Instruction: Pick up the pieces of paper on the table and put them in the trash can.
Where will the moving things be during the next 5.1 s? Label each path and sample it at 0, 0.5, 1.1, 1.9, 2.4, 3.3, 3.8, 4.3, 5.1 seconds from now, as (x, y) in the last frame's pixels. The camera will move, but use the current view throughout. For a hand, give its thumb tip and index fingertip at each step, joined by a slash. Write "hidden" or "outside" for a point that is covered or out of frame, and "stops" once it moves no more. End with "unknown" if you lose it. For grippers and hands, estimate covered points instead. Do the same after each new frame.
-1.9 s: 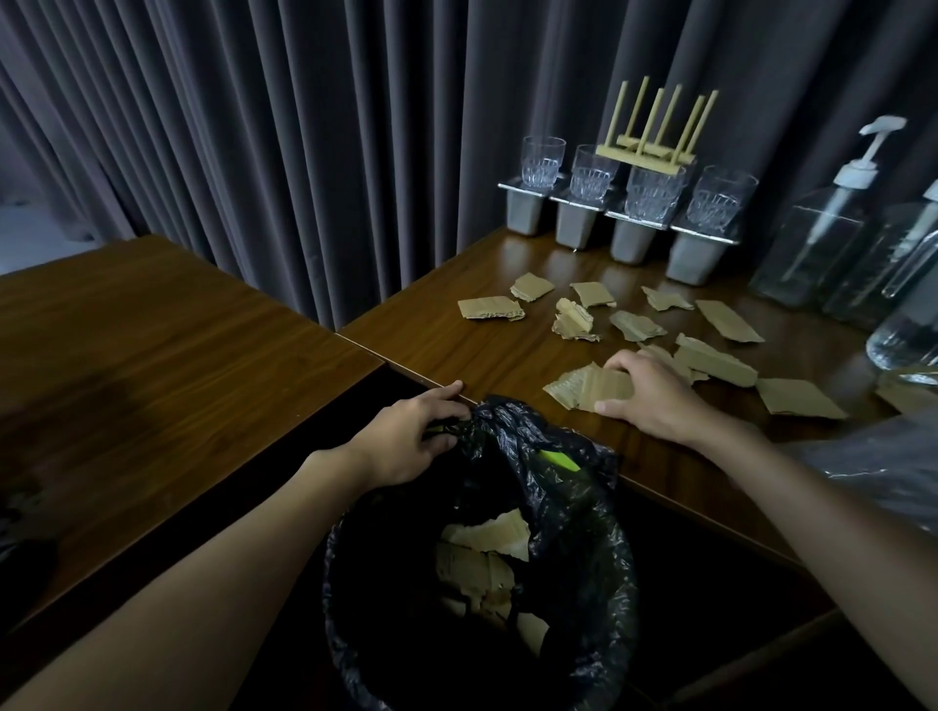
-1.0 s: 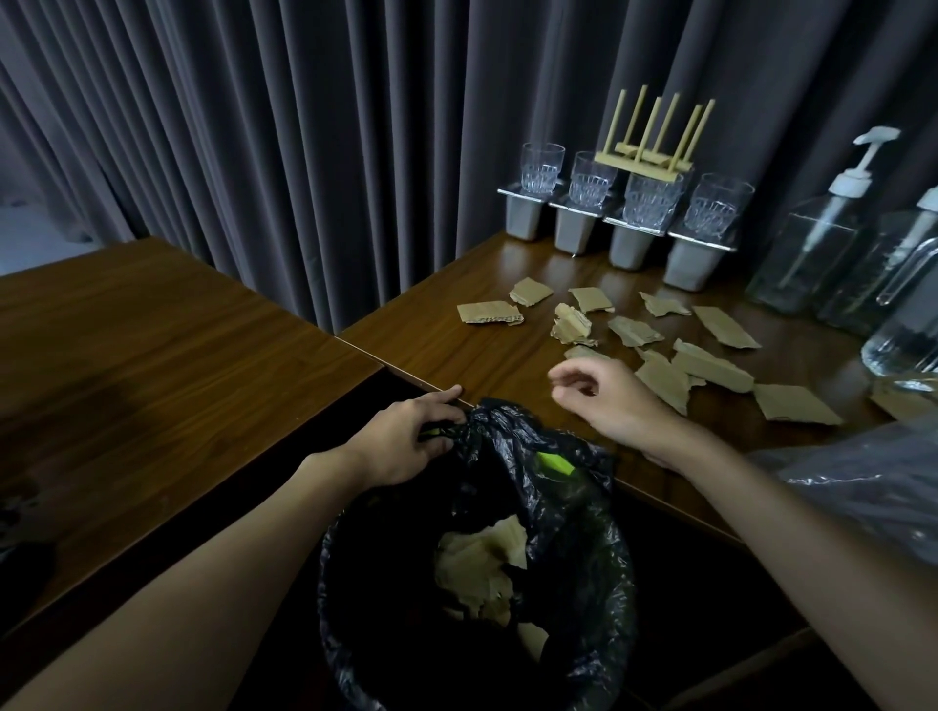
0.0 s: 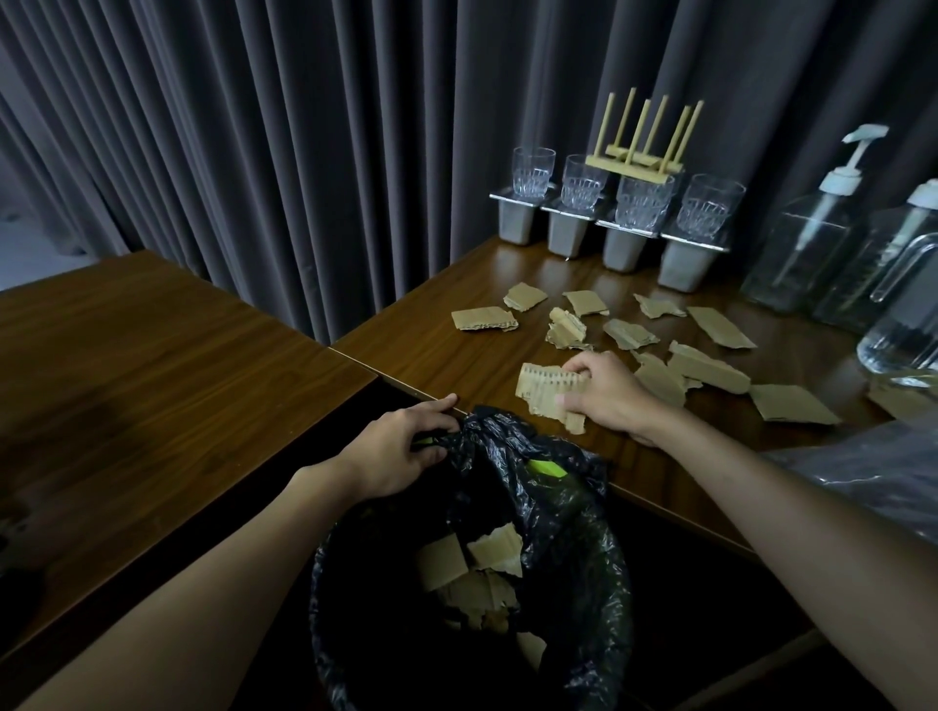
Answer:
corrugated cardboard scrap: (553, 396) (490, 427) (539, 627) stops
rectangular cardboard piece: (484, 318) (484, 318) (484, 318) (495, 364) (531, 374) (543, 563) stops
angular cardboard piece: (661, 383) (661, 383) (661, 383) (661, 383) (661, 384) (660, 387) (628, 390) (642, 394) hidden
jagged cardboard piece: (690, 383) (690, 383) (690, 383) (690, 383) (690, 383) (690, 383) (612, 377) (626, 367) (626, 367)
green trash can with black liner: (471, 578) (471, 579) (472, 571) (469, 558) (506, 560) (546, 585) (545, 580) (548, 582) (547, 590)
left hand: (443, 449)/(467, 430) (442, 449)/(470, 425) (441, 448)/(464, 429) (440, 446)/(463, 426) (462, 448)/(484, 427) (507, 458)/(525, 439) stops
right hand: (557, 401)/(560, 371) (508, 407)/(494, 400) (492, 368)/(492, 334) (483, 361)/(490, 340) (531, 344)/(534, 337) (651, 402)/(648, 361) (625, 409)/(633, 415) (653, 388)/(654, 374) (624, 400)/(635, 354)

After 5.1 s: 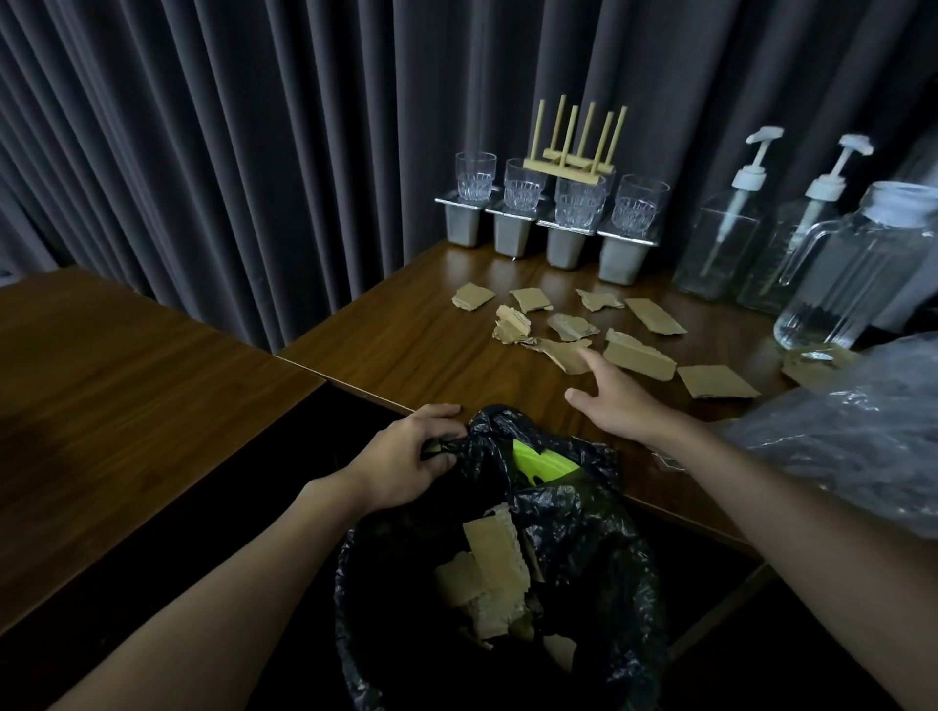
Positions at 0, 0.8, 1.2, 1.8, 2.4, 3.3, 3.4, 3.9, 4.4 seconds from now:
jagged cardboard piece: (564, 355) (551, 391) (545, 382) (407, 568) (407, 568) (407, 568) (407, 568) (407, 568) hidden
crumpled cardboard scrap: (511, 325) (511, 325) (511, 325) (511, 325) (498, 332) (486, 346) (467, 350) (415, 544) (415, 544)
green trash can with black liner: (498, 575) (500, 568) (500, 568) (457, 560) stops
left hand: (454, 454)/(472, 434) (453, 453)/(473, 433) (453, 452)/(472, 431) (421, 440)/(445, 422) stops
right hand: (564, 388)/(574, 345) (542, 399)/(553, 353) (557, 369)/(559, 367) (490, 391)/(482, 378) (499, 348)/(506, 326) (510, 358)/(507, 352) (497, 364)/(497, 356) (478, 423)/(483, 420) (546, 356)/(563, 327)

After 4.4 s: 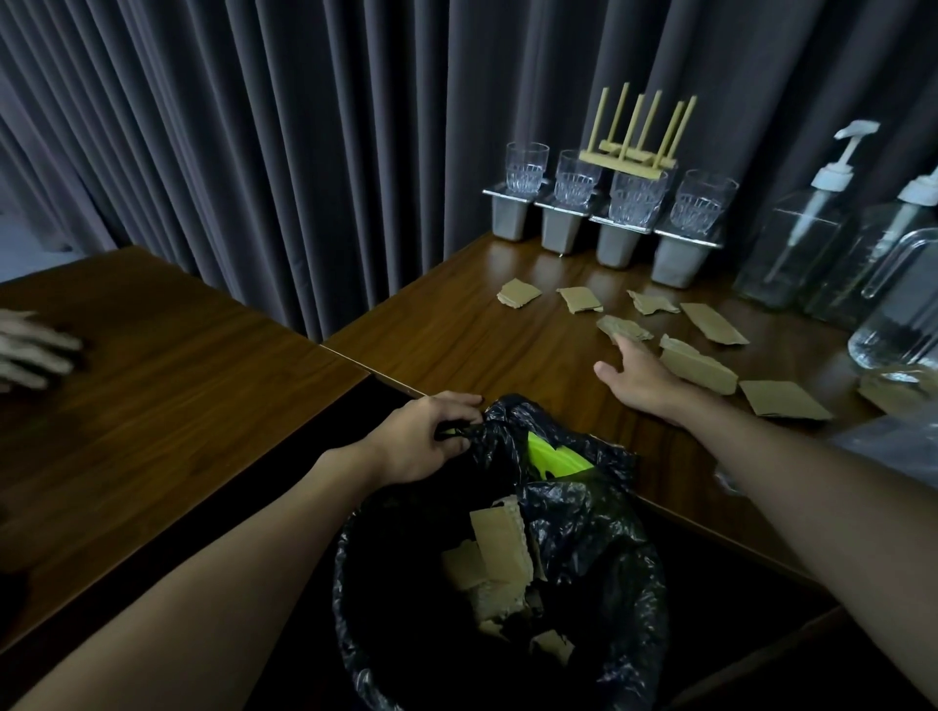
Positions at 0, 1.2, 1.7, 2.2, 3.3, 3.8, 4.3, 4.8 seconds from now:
grayish cardboard scrap: (623, 328) (574, 383) hidden hidden hidden hidden hidden hidden
small cardboard piece: (517, 293) (517, 293) (517, 293) (517, 293) (510, 309) (531, 352) (521, 430) (610, 668)
green trash can with black liner: (500, 564) (503, 570) (501, 568) (488, 546) (481, 540) (488, 558) (486, 563) (478, 547)
right hand: (596, 361)/(615, 330) (577, 375)/(574, 359) (554, 375)/(544, 360) (517, 342)/(528, 310) (507, 321)/(511, 307) (523, 359)/(529, 345) (524, 382)/(514, 373) (557, 330)/(572, 303)

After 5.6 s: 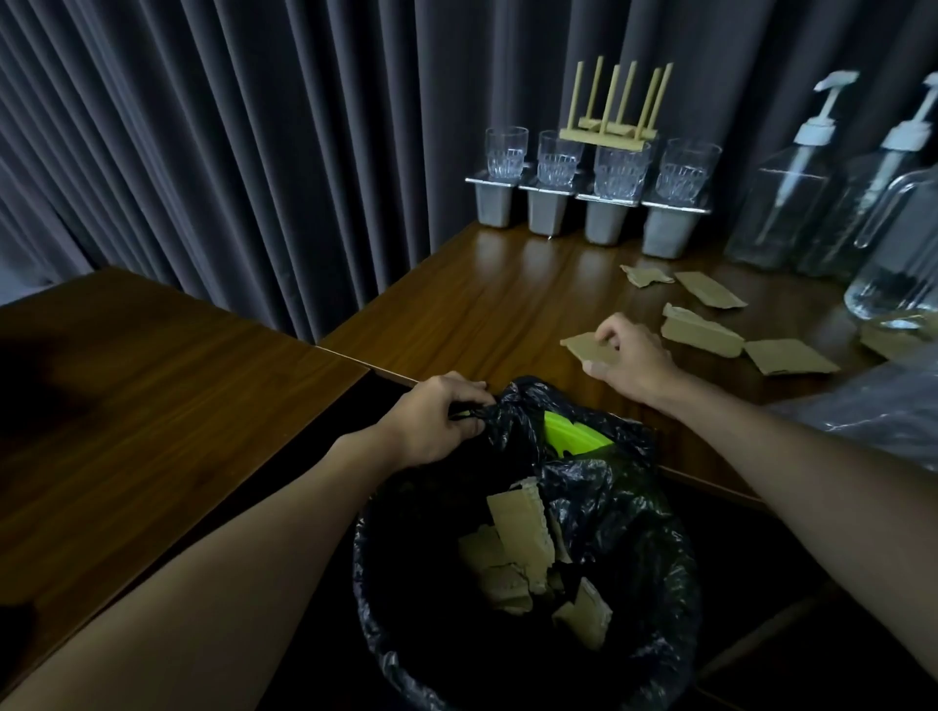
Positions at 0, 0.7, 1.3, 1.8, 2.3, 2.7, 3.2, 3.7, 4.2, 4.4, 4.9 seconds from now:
small square cardboard piece: (589, 347) (518, 587) hidden hidden hidden hidden hidden hidden hidden hidden hidden
long torn cardboard piece: (701, 333) (701, 333) (661, 340) (659, 368) (610, 429) (564, 551) (564, 551) (564, 551) (564, 551) (564, 551) hidden
wide cardboard piece: (790, 356) (790, 356) (790, 356) (790, 356) (790, 356) (790, 356) (805, 350) (657, 393) (664, 392) (641, 398) hidden
green trash can with black liner: (526, 553) (542, 558) (572, 571) (576, 571) (573, 571) (568, 568) (568, 558) (563, 561) (567, 565) (562, 567) (552, 550)
left hand: (482, 424)/(496, 402) (500, 424)/(513, 402) (525, 435)/(539, 409) (525, 435)/(537, 410) (524, 435)/(537, 413) (525, 434)/(538, 410) stops
right hand: (585, 365)/(596, 345) (608, 355)/(597, 343) (655, 359)/(658, 349) (653, 377)/(664, 355) (632, 388)/(618, 382) (722, 373)/(743, 333) (734, 366)/(755, 342) (643, 366)/(648, 344) (665, 361)/(662, 365) (645, 360)/(632, 367) (685, 325)/(709, 298)

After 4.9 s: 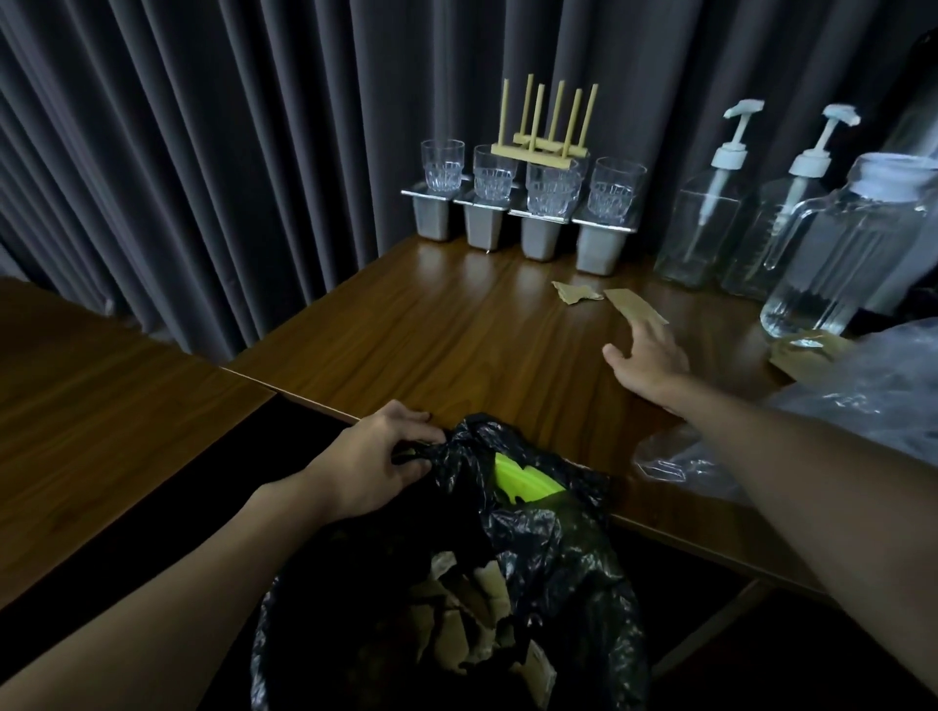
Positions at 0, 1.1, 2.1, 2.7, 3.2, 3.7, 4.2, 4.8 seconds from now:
narrow cardboard strip: (635, 306) (613, 362) (472, 676) stops
small irregular cardboard scrap: (575, 292) (575, 292) (575, 292) (549, 302) (534, 354) (536, 401) hidden hidden
clear plastic bag: (857, 403) (857, 403) (857, 403) (857, 403) (857, 403) (857, 403) (857, 403) outside
green trash can with black liner: (451, 585) (461, 599) (449, 586) (438, 576) (458, 598) (478, 612) (605, 653) outside
left hand: (430, 463)/(451, 433) (429, 460)/(448, 434) (430, 459)/(450, 434) (429, 459)/(452, 435) (429, 460)/(447, 434) (432, 464)/(448, 436) (536, 461)/(550, 440) (640, 489)/(657, 484)
right hand: (606, 344)/(631, 317) (604, 376)/(622, 337) (562, 337)/(583, 308) (540, 317)/(546, 299) (527, 361)/(539, 338) (543, 387)/(534, 382) (716, 433)/(718, 396) (892, 520)/outside

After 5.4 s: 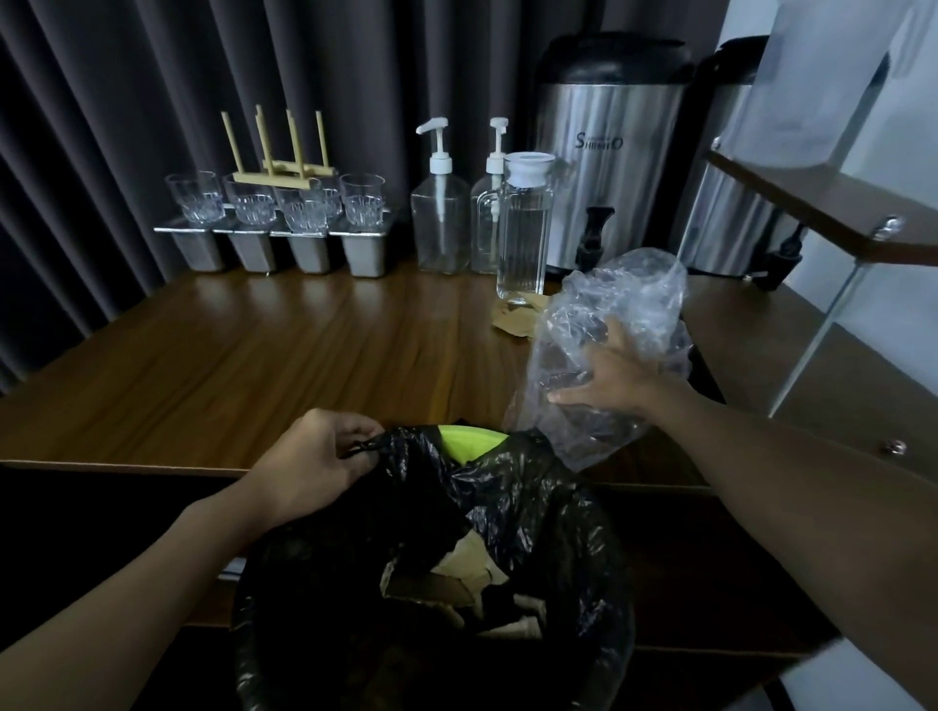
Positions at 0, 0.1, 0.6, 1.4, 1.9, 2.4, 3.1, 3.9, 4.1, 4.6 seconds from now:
clear plastic bag: (605, 356) (603, 356) (578, 366) (162, 647) outside outside stops
brown packing tape scrap: (519, 315) (519, 315) (476, 350) (256, 430) (256, 430) (216, 395) (27, 564) outside stops
green trash can with black liner: (434, 582) (436, 583) (440, 593) (391, 558) (380, 561) (343, 601) (336, 547) (312, 570) (264, 614) (215, 699)
left hand: (378, 453)/(389, 450) (377, 455)/(390, 453) (356, 462)/(367, 458) (247, 436)/(260, 422) (237, 427)/(253, 407) (205, 443)/(194, 343) (185, 436)/(174, 420) (147, 450)/(154, 421) (119, 486)/(126, 454) (61, 633)/(49, 562)
right hand: (549, 404)/(580, 367) (549, 404)/(583, 342) (575, 380)/(577, 366) (292, 689)/(290, 572) (262, 562)/(339, 567) (220, 326)/(277, 369) (215, 432)/(224, 425) (236, 538)/(242, 496) (307, 474)/(294, 416) (317, 555)/(311, 522)

